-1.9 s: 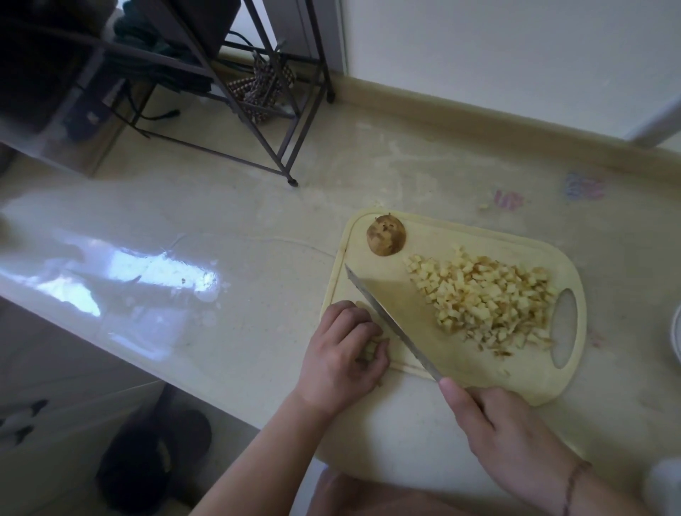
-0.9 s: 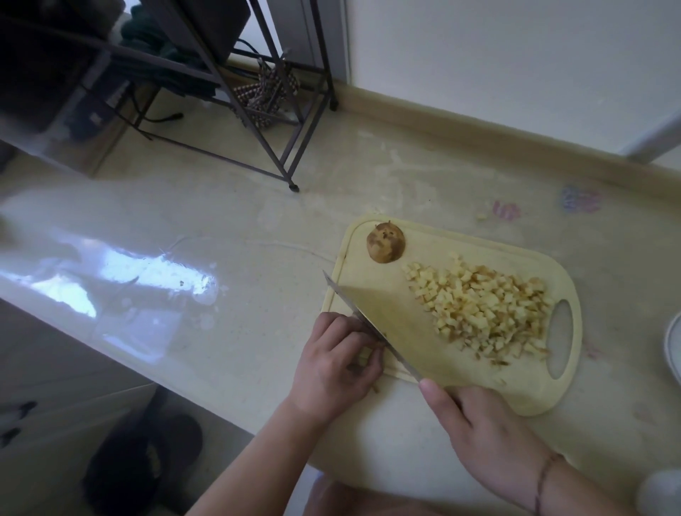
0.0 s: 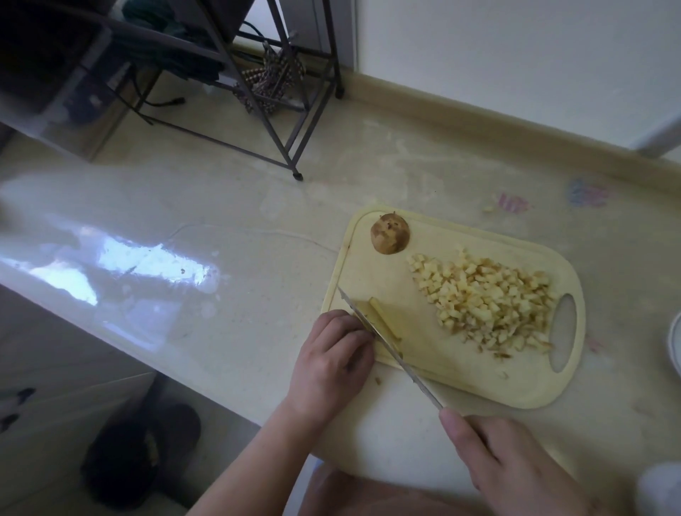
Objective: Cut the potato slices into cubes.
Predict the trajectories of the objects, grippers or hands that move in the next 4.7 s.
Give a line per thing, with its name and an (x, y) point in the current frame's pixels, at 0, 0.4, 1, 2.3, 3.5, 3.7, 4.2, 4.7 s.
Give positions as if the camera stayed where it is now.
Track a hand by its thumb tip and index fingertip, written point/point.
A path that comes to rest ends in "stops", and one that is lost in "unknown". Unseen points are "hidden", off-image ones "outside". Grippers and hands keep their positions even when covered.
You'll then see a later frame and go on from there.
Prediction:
steel cleaver with wooden handle: (399, 360) (381, 334) (388, 350) (398, 396) (409, 398) (432, 415) (448, 418) (496, 361)
stack of yellow potato slices: (375, 333) (375, 331) (374, 331) (372, 346) (387, 323) (393, 311) stops
left hand: (365, 335)/(366, 333) (364, 335)/(365, 334) (360, 335)/(360, 333) (356, 362)/(386, 320) (373, 344)/(409, 300) (376, 317)/(410, 283) (387, 311)/(416, 289) (392, 336)/(413, 303)
right hand: (446, 416)/(485, 450) (429, 384)/(463, 427) (437, 405)/(473, 440) (449, 461)/(447, 416) (483, 471)/(460, 414) (538, 515)/(487, 432) (497, 485)/(516, 448) (543, 428)/(553, 492)

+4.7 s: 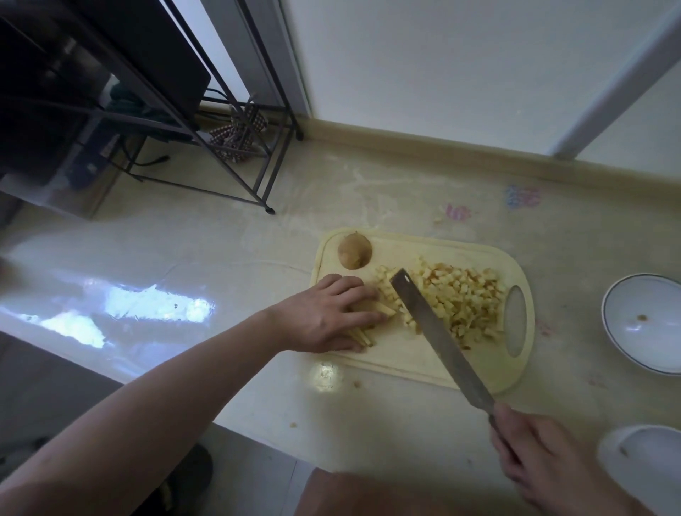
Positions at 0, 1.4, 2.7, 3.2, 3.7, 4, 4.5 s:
steel cleaver with wooden handle: (449, 351) (383, 326) (384, 331) (391, 332) (383, 332) (388, 336) (391, 349)
stack of yellow potato slices: (367, 321) (341, 323) (361, 322) stops
left hand: (364, 342)/(381, 310) (328, 345)/(333, 299) (356, 352)/(356, 333) (357, 347)/(355, 339) (372, 339)/(364, 325) (370, 335)/(363, 323) (368, 329)/(364, 329)
right hand: (489, 403)/(508, 461) (413, 364)/(436, 409) (410, 376)/(437, 421) (420, 384)/(447, 422) (409, 384)/(419, 432) (419, 384)/(447, 427) (436, 402)/(458, 438)

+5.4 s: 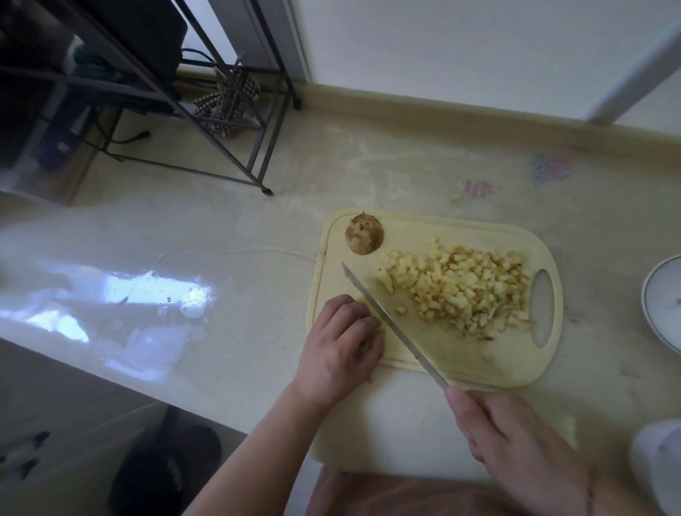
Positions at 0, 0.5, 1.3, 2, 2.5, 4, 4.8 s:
steel cleaver with wooden handle: (403, 336) (399, 340) (399, 346) (392, 323) (389, 351) (357, 312) (375, 348)
stack of yellow potato slices: (372, 335) (370, 339) (368, 343) (367, 343) (363, 345) (351, 345) (349, 342)
left hand: (376, 325)/(369, 321) (375, 324)/(371, 319) (371, 326)/(368, 326) (371, 326)/(368, 327) (365, 333)/(359, 330) (364, 326)/(361, 327) (351, 333)/(351, 331)
right hand: (458, 393)/(483, 431) (448, 392)/(462, 423) (454, 404)/(483, 437) (439, 368)/(468, 413) (441, 410)/(475, 441) (397, 349)/(431, 394) (418, 401)/(462, 429)

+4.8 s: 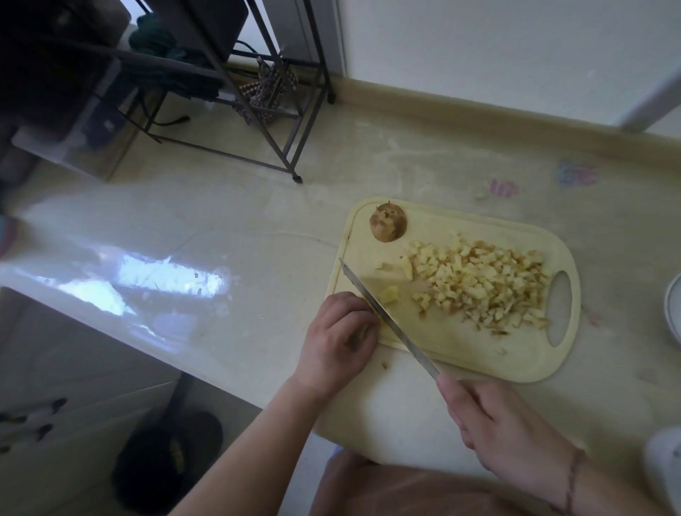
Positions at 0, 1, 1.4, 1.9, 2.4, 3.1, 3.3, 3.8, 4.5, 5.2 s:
steel cleaver with wooden handle: (397, 330) (395, 300) (383, 325) (378, 321) (380, 319) (418, 300) (425, 297) (437, 308) (481, 312) (476, 316)
left hand: (370, 320)/(370, 317) (369, 316)/(368, 317) (361, 319)/(362, 320) (361, 319)/(364, 319) (364, 316)/(359, 310) (374, 309)/(366, 315) (369, 308)/(370, 309) (393, 344)/(390, 315) (376, 287)/(382, 283) (486, 273)/(461, 275)
right hand: (440, 378)/(477, 415) (433, 338)/(463, 388) (426, 375)/(464, 410) (424, 366)/(456, 408) (427, 362)/(454, 408) (458, 339)/(486, 392) (470, 347)/(491, 395) (486, 355)/(507, 403) (544, 377)/(556, 405) (506, 361)/(516, 334)

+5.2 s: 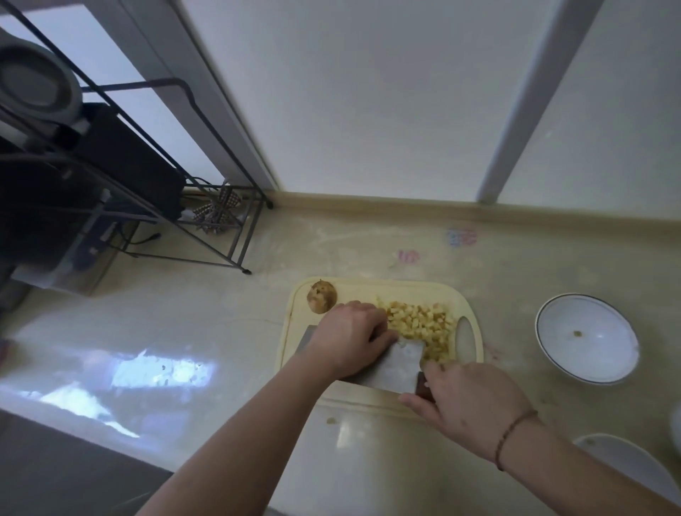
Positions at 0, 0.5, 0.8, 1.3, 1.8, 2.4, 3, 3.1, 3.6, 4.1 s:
steel cleaver with wooden handle: (381, 367) (388, 382) (405, 382) (362, 375) (351, 357) (334, 355) (332, 361) (332, 366) (322, 349) (323, 359)
brown skin-on potato end: (321, 296) (321, 296) (322, 299) (293, 337) (298, 359) (326, 368) (328, 370) (328, 368) (327, 369) (325, 373)
left hand: (394, 328)/(373, 334) (321, 305)/(324, 279) (323, 309)/(329, 282) (306, 348)/(293, 313) (305, 375)/(294, 344) (333, 375)/(328, 355) (327, 376)/(329, 359) (327, 377)/(328, 357) (328, 375)/(328, 357) (327, 375)/(322, 359)
right hand: (399, 402)/(422, 378) (428, 408)/(453, 412) (477, 460)/(465, 411) (398, 403)/(416, 446) (382, 377)/(399, 421) (360, 392)/(390, 431) (358, 399)/(396, 441) (360, 401)/(397, 445) (347, 380)/(378, 424) (353, 394)/(390, 440)

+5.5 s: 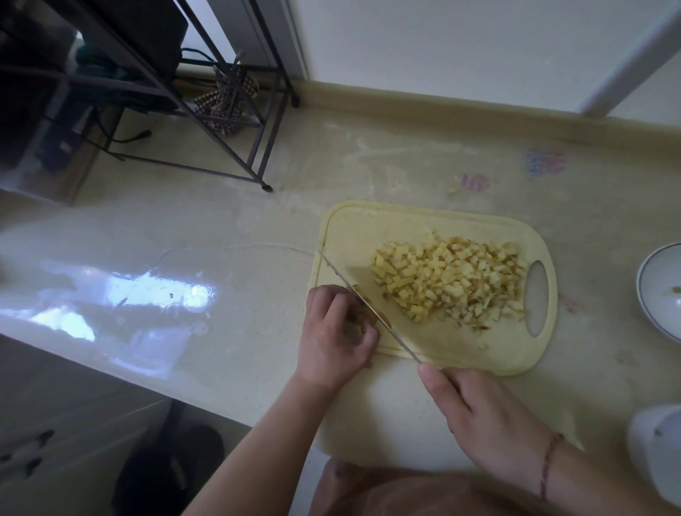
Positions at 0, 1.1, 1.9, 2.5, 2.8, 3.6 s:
steel cleaver with wooden handle: (376, 314) (368, 312) (356, 310) (357, 313) (341, 296) (359, 325)
brown skin-on potato end: (360, 316) (354, 317) (350, 321) (351, 320) (351, 322) (384, 323)
left hand: (363, 317)/(357, 307) (355, 314)/(354, 311) (352, 316)/(349, 314) (351, 318)/(347, 319) (354, 318)/(348, 324) (313, 313)/(301, 302)
right hand: (425, 369)/(458, 409) (414, 361)/(450, 407) (403, 356)/(442, 395) (403, 357)/(446, 399) (381, 332)/(416, 379) (407, 376)/(441, 383)

